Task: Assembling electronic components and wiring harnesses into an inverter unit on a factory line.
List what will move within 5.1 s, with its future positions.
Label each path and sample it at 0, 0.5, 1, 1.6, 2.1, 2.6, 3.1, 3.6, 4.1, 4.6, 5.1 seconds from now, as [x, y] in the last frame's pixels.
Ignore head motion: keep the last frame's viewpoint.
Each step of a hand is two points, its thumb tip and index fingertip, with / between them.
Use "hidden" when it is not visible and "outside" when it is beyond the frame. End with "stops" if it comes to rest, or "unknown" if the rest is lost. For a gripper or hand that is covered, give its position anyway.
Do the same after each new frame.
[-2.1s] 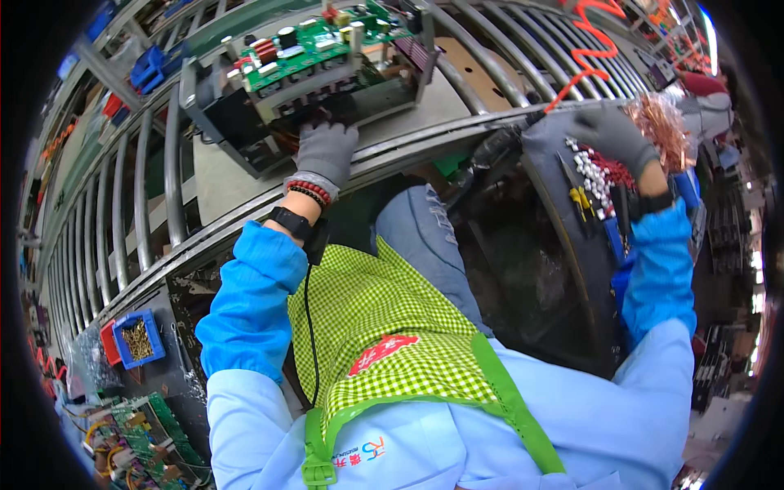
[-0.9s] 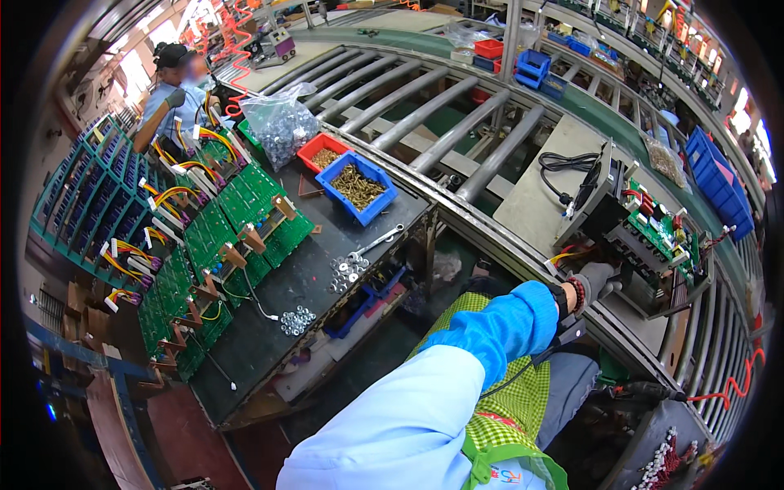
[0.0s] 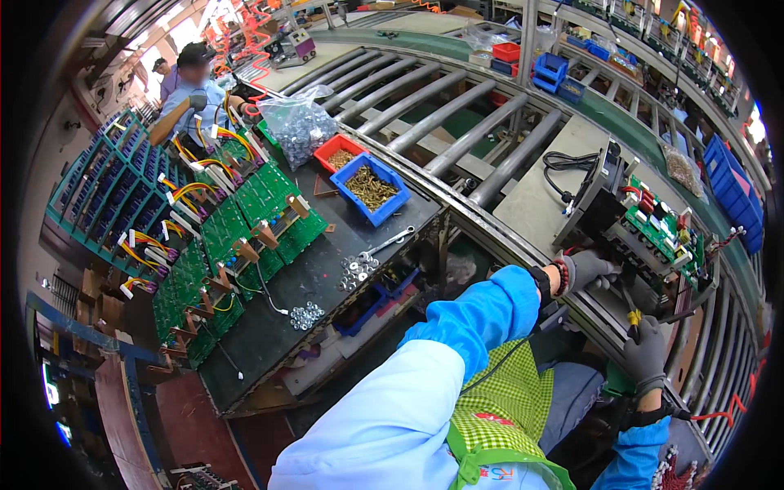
yellow-handled long-nose pliers: [633, 315] [632, 293] [625, 297] [633, 299] [629, 287] [624, 284] [623, 286] [625, 286] [625, 289] [629, 274] [634, 285]
left hand: [615, 268]/[616, 273] [599, 271]/[610, 273] [588, 254]/[587, 266] [587, 255]/[589, 250] [590, 255]/[592, 247] [581, 259]/[585, 241] [581, 259]/[583, 244] [582, 258]/[582, 247] [581, 258]/[581, 250] [583, 266]/[579, 262] [587, 269]/[588, 260]
right hand: [636, 338]/[639, 328] [632, 317]/[638, 308] [619, 321]/[622, 314] [629, 324]/[633, 309] [630, 311]/[630, 299] [626, 301]/[627, 294] [615, 300]/[623, 296] [625, 298]/[630, 293] [623, 308]/[632, 303] [638, 296]/[641, 295] [639, 308]/[638, 300]

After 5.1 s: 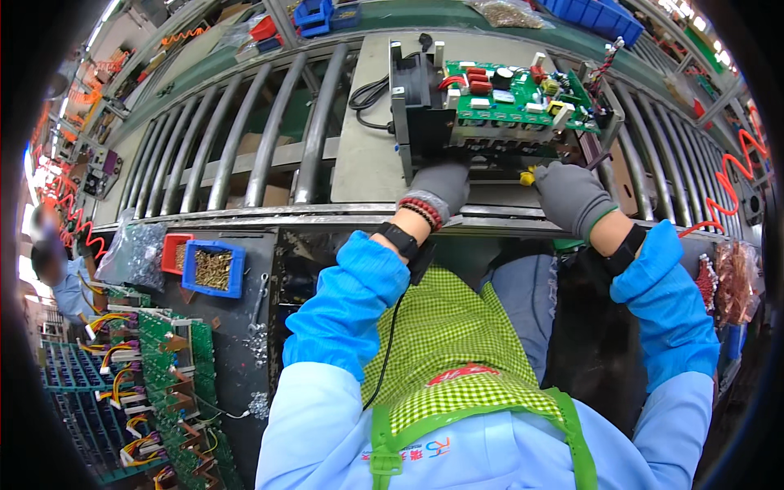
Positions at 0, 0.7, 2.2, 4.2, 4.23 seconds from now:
yellow-handled long-nose pliers: [528, 176] [542, 178] [555, 192] [526, 176] [527, 176]
yellow and red wire harness with white plug: hidden hidden [493, 175] [458, 160] [457, 161]
left hand: [465, 182]/[461, 171] [474, 210]/[462, 185] [482, 183]/[485, 177] [451, 191]/[449, 165] [452, 191]/[450, 165]
right hand: [550, 189]/[543, 179] [555, 196]/[561, 185] [574, 218]/[569, 198] [548, 185]/[543, 177] [549, 185]/[543, 177]

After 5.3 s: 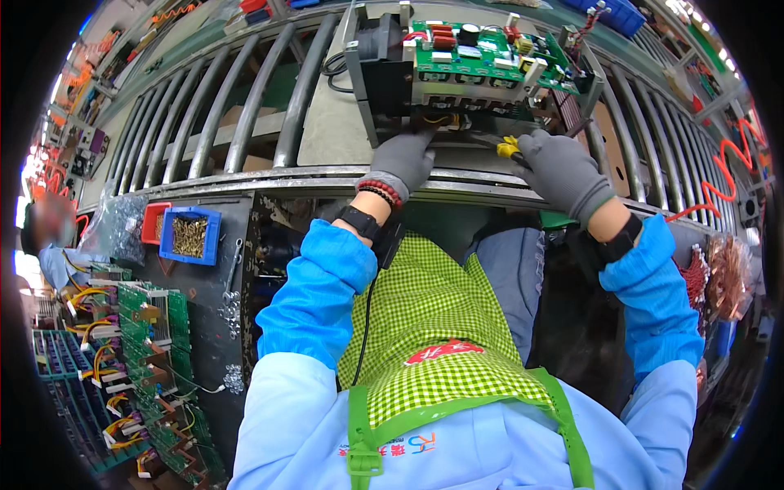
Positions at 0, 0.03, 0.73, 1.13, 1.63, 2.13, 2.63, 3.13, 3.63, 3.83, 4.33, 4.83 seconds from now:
yellow-handled long-nose pliers: [506, 146] [508, 147] [503, 127] [503, 134] [408, 220] [481, 235] [663, 300] [670, 296] [679, 291] hidden hidden hidden
black sleeved cable with white connector: hidden hidden hidden hidden hidden hidden hidden hidden [425, 24] [425, 24] [425, 24] [502, 38]
left hand: [431, 153]/[432, 134] [431, 153]/[431, 135] [437, 154]/[433, 142] [435, 153]/[432, 136] [399, 230]/[402, 194] [431, 241]/[451, 217] [498, 143]/[496, 120] [525, 130]/[515, 125] [516, 131]/[511, 124] [510, 138]/[504, 131] [542, 183]/[545, 152] [504, 17]/[489, 13]
right hand: [523, 164]/[529, 151] [525, 164]/[532, 150] [529, 148]/[533, 137] [531, 154]/[534, 144] [515, 222]/[511, 187] [525, 269]/[533, 205] [647, 311]/[661, 292] [596, 166]/[603, 126] [538, 112]/[552, 81] [561, 109]/[560, 77] [498, 95]/[489, 79] [548, 50]/[546, 49]

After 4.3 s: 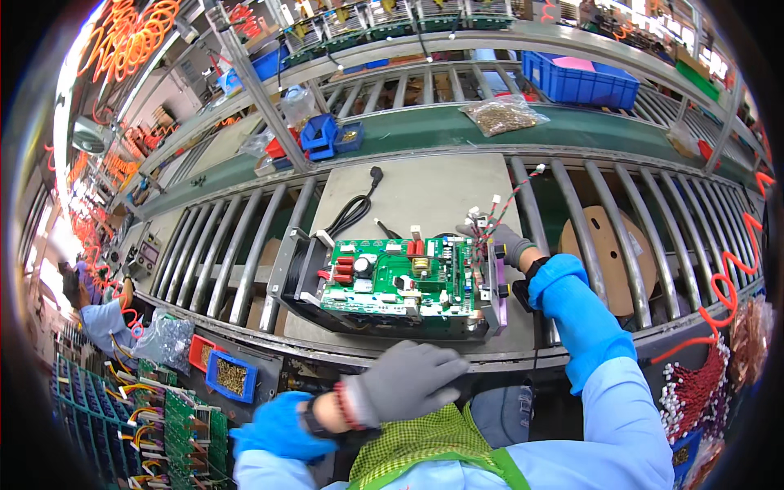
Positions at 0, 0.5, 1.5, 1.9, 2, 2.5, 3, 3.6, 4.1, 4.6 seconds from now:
short wire bunch with white connectors: [484, 218] [484, 218] [484, 218] [484, 218] [484, 218] [478, 242] [472, 264] [510, 285] [525, 288] [518, 286]
black sleeved cable with white connector: [387, 230] [453, 227] [501, 224] [490, 195] [487, 222] hidden hidden hidden hidden hidden
left hand: [457, 389]/[465, 360] [441, 218]/[436, 206] [485, 226]/[477, 226] [475, 203]/[473, 189] [455, 224]/[455, 216] [483, 253]/[467, 251] [479, 243]/[457, 242] [512, 300]/[525, 298] [526, 290]/[535, 288] [524, 291]/[536, 292]
right hand: [481, 253]/[474, 235] [508, 214]/[510, 208] [500, 204]/[505, 204] [486, 202]/[488, 199] [479, 207]/[479, 206] [489, 278]/[488, 253] [493, 261]/[490, 249] [524, 256]/[517, 251] [540, 260]/[533, 255] [536, 260]/[528, 253]

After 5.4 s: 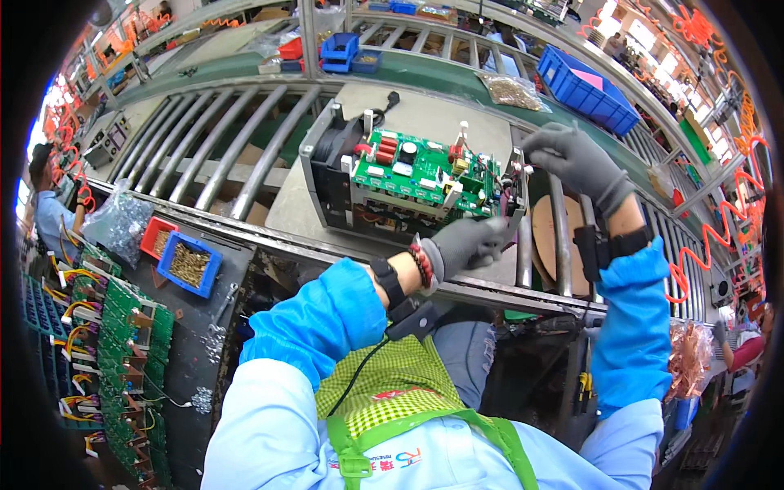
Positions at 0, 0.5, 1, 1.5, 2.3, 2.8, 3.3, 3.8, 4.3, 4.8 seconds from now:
short wire bunch with white connectors: [516, 171] [509, 168] [514, 149] [508, 149] [499, 179] [495, 186] [491, 185] [487, 194] [489, 204] [490, 197]
left hand: [501, 230]/[505, 239] [510, 182]/[498, 158] [499, 144]/[500, 137] [501, 148]/[496, 140] [489, 232]/[489, 238] [490, 218]/[495, 223] [490, 218]/[492, 226] [484, 215]/[492, 224] [476, 217]/[485, 215] [489, 201]/[495, 213]
right hand: [531, 160]/[523, 152] [529, 175]/[520, 158] [533, 147]/[522, 129] [515, 152]/[513, 150] [499, 154]/[499, 150] [500, 168]/[505, 165] [496, 167]/[497, 164] [503, 153]/[499, 148] [493, 196]/[488, 187] [499, 204]/[497, 194]

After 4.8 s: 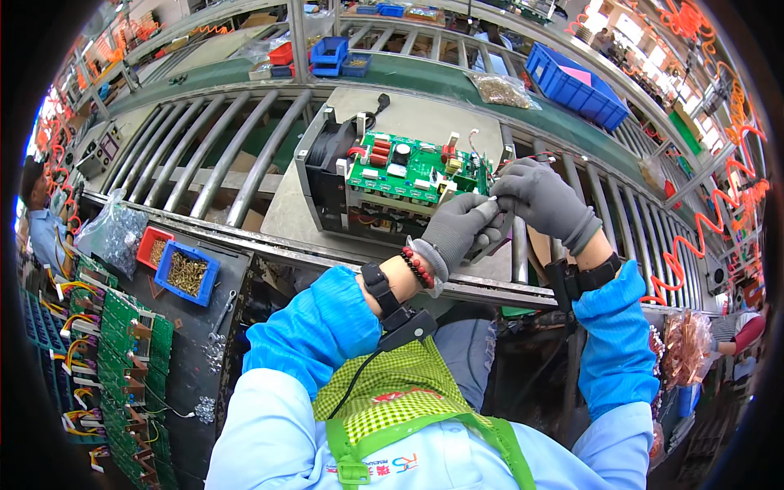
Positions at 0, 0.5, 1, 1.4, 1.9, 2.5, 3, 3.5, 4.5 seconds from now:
long red and black wire with white connector: [539, 158] [539, 158] [539, 158] [539, 158] [539, 158] [539, 158] [540, 143] [543, 144] [480, 154]
short wire bunch with white connectors: [495, 200] [498, 195] [503, 203] [504, 204] [503, 201] [502, 204] [505, 179] [505, 179] hidden
left hand: [495, 204]/[500, 215] [496, 198]/[504, 211] [490, 217]/[495, 219] [493, 216]/[499, 215] [494, 215]/[498, 215] [494, 213]/[498, 216] [482, 210]/[489, 217] [494, 149]/[489, 141] [468, 163]/[461, 165]
right hand: [504, 206]/[501, 197] [506, 202]/[506, 195] [510, 185]/[513, 181] [514, 189]/[513, 186] [515, 184]/[514, 181] [514, 185]/[509, 181] [550, 130]/[546, 125] [542, 105]/[525, 100] [491, 158]/[490, 157]

